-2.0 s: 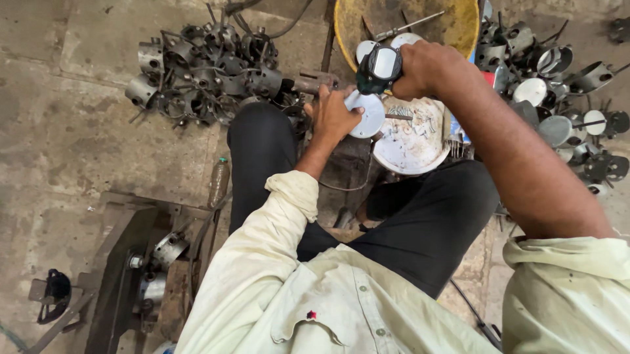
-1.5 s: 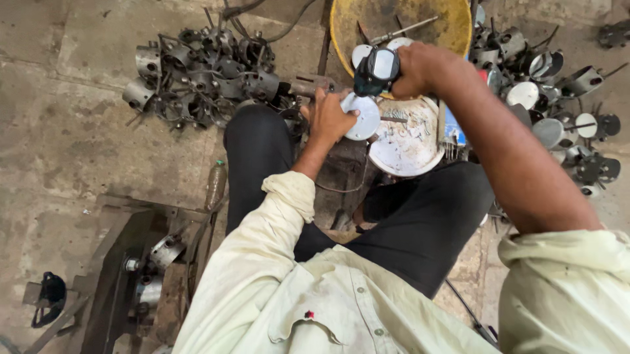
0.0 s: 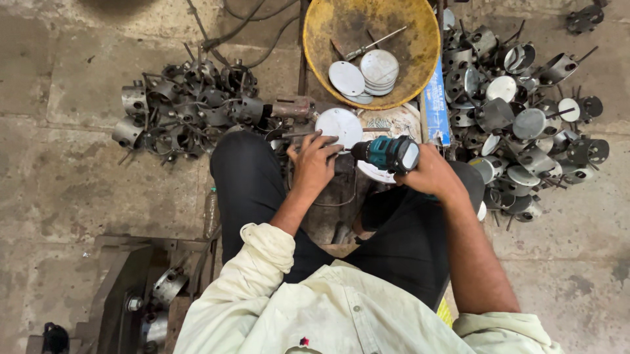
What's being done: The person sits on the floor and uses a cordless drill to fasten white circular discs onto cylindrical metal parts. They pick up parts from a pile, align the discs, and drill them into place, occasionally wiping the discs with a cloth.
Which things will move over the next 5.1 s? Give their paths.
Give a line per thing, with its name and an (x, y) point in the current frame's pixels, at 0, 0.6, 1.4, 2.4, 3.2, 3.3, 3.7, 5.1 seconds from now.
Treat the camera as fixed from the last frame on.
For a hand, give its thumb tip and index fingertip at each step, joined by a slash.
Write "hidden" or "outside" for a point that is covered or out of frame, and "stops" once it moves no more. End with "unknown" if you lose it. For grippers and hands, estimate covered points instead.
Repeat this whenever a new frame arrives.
teal cordless drill: (388, 153) (364, 131) (481, 205) (508, 241) (492, 217) (499, 217) (511, 228) (387, 301)
metal cylinder with white disc top: (338, 130) (333, 128) (351, 143) hidden hidden hidden hidden hidden
perforated metal cylinder with rod: hidden hidden hidden hidden hidden hidden (218, 154) (341, 142)
left hand: (334, 160)/(341, 149) (333, 154)/(327, 128) (337, 168)/(334, 114) (346, 146)/(341, 110) (229, 187)/(227, 168) (234, 173)/(231, 151) (238, 162)/(224, 141) (322, 127)/(309, 129)
right hand: (399, 177)/(399, 163) (387, 149)/(391, 137) (450, 230)/(452, 203) (480, 246)/(472, 236) (472, 222)/(470, 212) (474, 226)/(473, 216) (487, 237)/(487, 226) (411, 315)/(397, 280)

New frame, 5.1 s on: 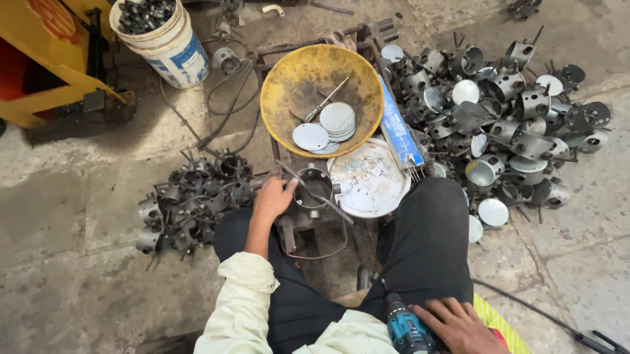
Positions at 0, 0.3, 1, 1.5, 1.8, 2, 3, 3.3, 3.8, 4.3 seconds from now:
white circular disc: (310, 137) (310, 137) (315, 135) (303, 115) (366, 151) hidden hidden hidden (390, 203) (307, 180)
yellow-green striped cloth: (500, 323) (500, 323) (500, 323) (488, 229) (495, 183) (426, 168) (411, 203) (417, 213) (449, 223) (547, 236)
left hand: (296, 181)/(289, 185) (298, 181)/(285, 161) (301, 130)/(287, 130) (297, 113)/(296, 113) (348, 150)/(344, 147) (386, 161)/(386, 154) (370, 180)/(380, 167) (373, 185)/(370, 165) (391, 203)/(387, 183) (299, 182)/(284, 165)
right hand: (442, 342)/(417, 307) (491, 287)/(482, 262) (496, 282)/(487, 280) (511, 244)/(509, 231) (457, 190)/(465, 171) (398, 185)/(403, 154) (382, 205)/(379, 181) (384, 212)/(381, 190) (464, 212)/(470, 200) (629, 232)/outside

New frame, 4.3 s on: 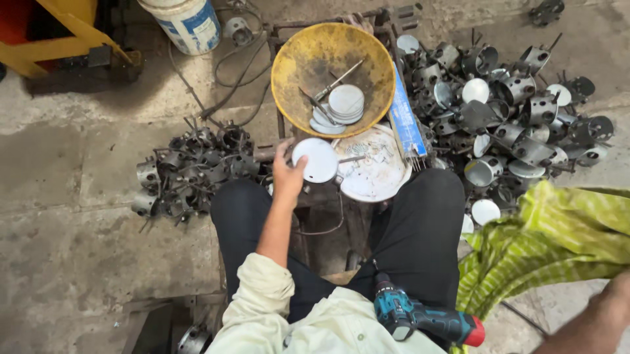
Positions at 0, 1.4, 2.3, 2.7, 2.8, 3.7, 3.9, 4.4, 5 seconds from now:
teal cordless drill: (398, 313) (441, 227) (401, 228) (402, 235) (400, 236) (404, 224) (404, 222) (402, 221) (391, 220)
perforated metal cylinder with rod: (315, 171) (315, 171) (315, 171) (315, 171) (315, 171) (322, 174) (322, 173) (324, 173) (324, 182)
white circular disc: (315, 160) (324, 166) (324, 166) (324, 166) (324, 166) (324, 166) (324, 166) (326, 165) (329, 175)
yellow-green striped cloth: (541, 241) (473, 262) stops
left hand: (308, 161)/(295, 143) (369, 175)/(368, 173) (348, 186)/(350, 184) (345, 187)/(347, 186) (347, 188)/(349, 187) (329, 195)/(317, 136) (331, 195)/(312, 140) (334, 194)/(311, 137) (334, 202)/(310, 155)
right hand: (622, 244)/(629, 236) (437, 245)/(414, 218) (390, 251)/(376, 244) (378, 253)/(372, 240) (371, 253)/(366, 241) (391, 243)/(379, 235) (390, 243)/(379, 234) (386, 242)/(374, 234) (369, 236)/(367, 225)

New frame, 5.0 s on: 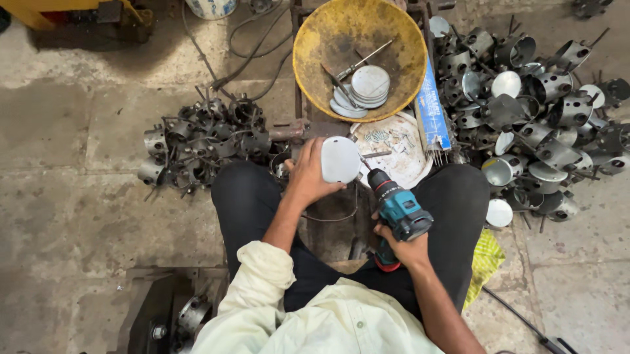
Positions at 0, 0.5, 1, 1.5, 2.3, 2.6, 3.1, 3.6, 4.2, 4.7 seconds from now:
teal cordless drill: (402, 210) (386, 205) (385, 205) (381, 192) (385, 169) (382, 164) (374, 153) (379, 142) (460, 168) (461, 164)
left hand: (343, 187)/(322, 137) (343, 191)/(327, 144) (346, 189)/(327, 144) (345, 190)/(329, 143) (345, 189)/(333, 141) (345, 189)/(332, 140) (346, 185)/(329, 138) (343, 178)/(322, 131) (382, 194)/(388, 178) (379, 161)/(379, 161)
right hand: (378, 226)/(377, 214) (368, 223)/(383, 186) (369, 224)/(384, 187) (370, 214)/(381, 173) (379, 198)/(383, 175) (378, 195)/(381, 174) (380, 182)/(381, 162) (394, 174)/(380, 132) (432, 180)/(433, 168) (431, 176)/(435, 160)

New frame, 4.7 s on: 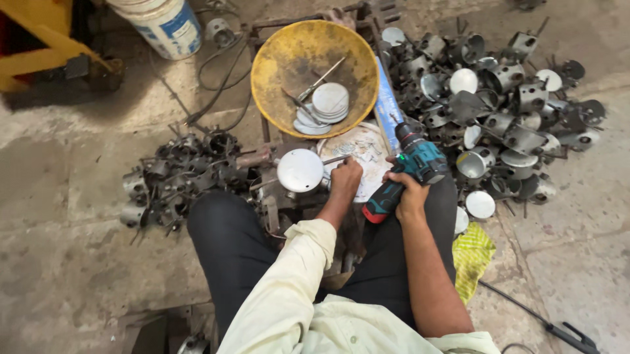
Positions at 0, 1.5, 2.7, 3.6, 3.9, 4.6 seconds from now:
teal cordless drill: (420, 160) (346, 232) (380, 211) (362, 230) (356, 232) (353, 219)
left hand: (352, 167)/(352, 167) (288, 196)/(289, 192) (294, 194)/(267, 151) (300, 197)/(276, 162) (300, 197)/(281, 169) (299, 194)/(278, 164)
right hand: (394, 176)/(397, 160) (336, 257)/(321, 244) (361, 232)/(353, 215) (349, 252)/(356, 213) (345, 254)/(349, 214) (340, 243)/(334, 227)

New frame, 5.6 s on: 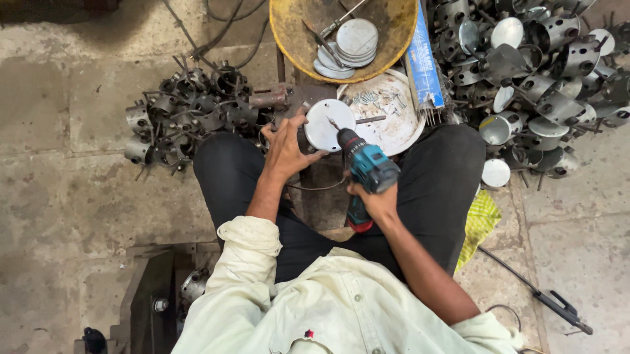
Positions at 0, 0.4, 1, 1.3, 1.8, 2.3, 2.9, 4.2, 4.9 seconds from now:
teal cordless drill: (369, 164) (363, 160) (382, 177) (381, 172) (372, 163) (342, 111) (340, 112) (384, 103) (388, 103)
white circular disc: (329, 125) (329, 126) (327, 125) (327, 125) (325, 123) (316, 118) (314, 117) (324, 121) (317, 116)
left hand: (324, 154)/(304, 119) (325, 153)/(303, 118) (324, 151)/(305, 115) (325, 152)/(305, 117) (324, 151)/(303, 114) (320, 145)/(309, 124) (319, 146)/(309, 127) (295, 134)/(297, 124) (336, 140)/(292, 98)
right hand: (353, 187)/(352, 173) (346, 181)/(342, 167) (385, 202)/(377, 158) (382, 200)/(378, 158) (378, 190)/(371, 151) (371, 134)/(370, 124) (366, 131)/(358, 109) (371, 126)/(368, 113) (368, 124)/(366, 112)

